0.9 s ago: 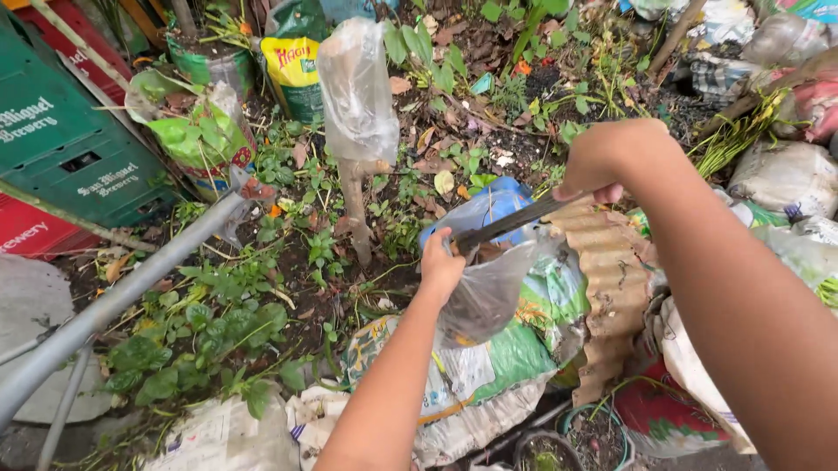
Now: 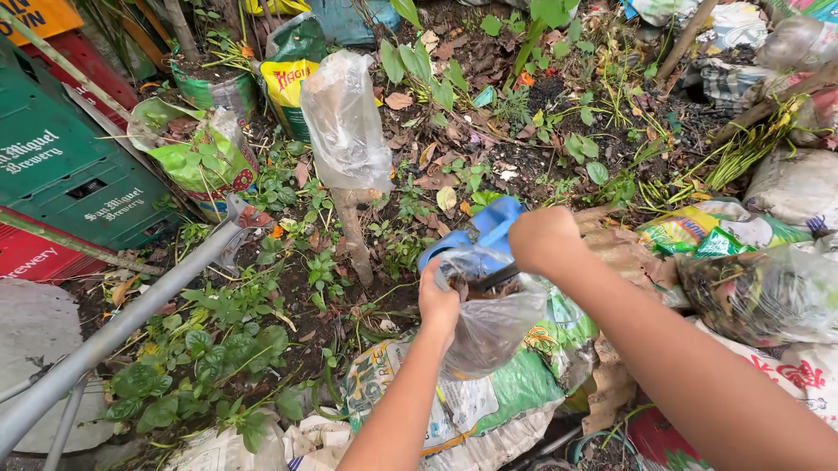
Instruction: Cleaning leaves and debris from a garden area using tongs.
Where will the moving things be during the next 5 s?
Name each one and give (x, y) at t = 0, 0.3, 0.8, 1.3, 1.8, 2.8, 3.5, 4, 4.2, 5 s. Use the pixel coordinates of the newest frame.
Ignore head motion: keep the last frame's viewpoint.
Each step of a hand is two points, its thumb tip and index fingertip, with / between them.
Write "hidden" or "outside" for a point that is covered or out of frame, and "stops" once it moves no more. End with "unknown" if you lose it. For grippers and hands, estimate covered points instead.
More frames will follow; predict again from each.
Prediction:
metal tongs: (498, 276) (482, 283) (505, 273) (485, 214) (259, 274) (135, 466) (313, 353) (393, 334) (412, 324) (388, 317)
clear plastic bag of dead leaves: (490, 321) (482, 329) (487, 320) (441, 308) (258, 363) outside outside outside stops
left hand: (454, 297)/(438, 260) (455, 295)/(441, 257) (455, 285)/(441, 257) (400, 293)/(376, 259) (170, 387)/(117, 366) outside outside (233, 424)/(225, 404) (285, 389)/(280, 370) (320, 373)/(316, 359)
right hand: (534, 253)/(536, 251) (508, 287)/(506, 283) (524, 261)/(535, 236) (521, 207)/(544, 205) (303, 285)/(326, 292) (186, 443)/(215, 417) (332, 348)/(372, 358) (412, 345)/(434, 348) (426, 336)/(438, 331) (403, 322)/(407, 320)

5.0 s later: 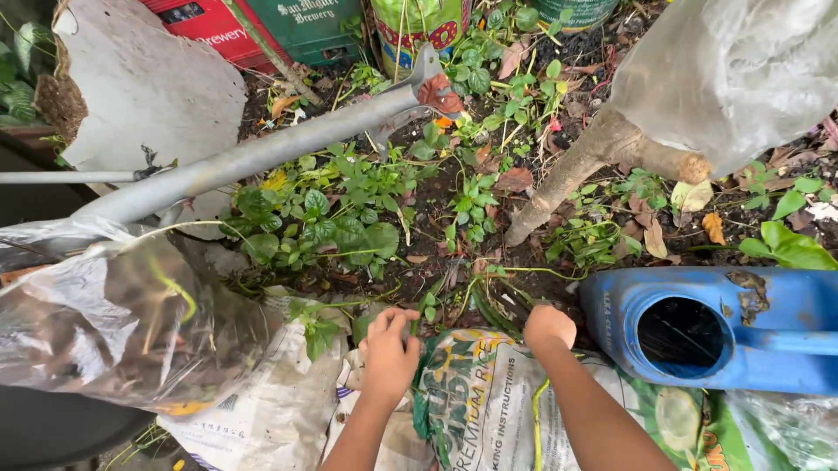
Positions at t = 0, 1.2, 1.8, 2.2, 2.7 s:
metal tongs: (516, 302) (516, 308) (531, 308) (529, 298) (525, 276)
left hand: (411, 340)/(414, 318) (411, 344)/(413, 323) (405, 343)/(406, 322) (402, 352)/(404, 330) (393, 357)/(396, 337)
right hand: (532, 323)/(537, 322) (537, 333)/(541, 327) (553, 331)/(557, 318) (551, 310)/(551, 299) (552, 286)/(551, 279)

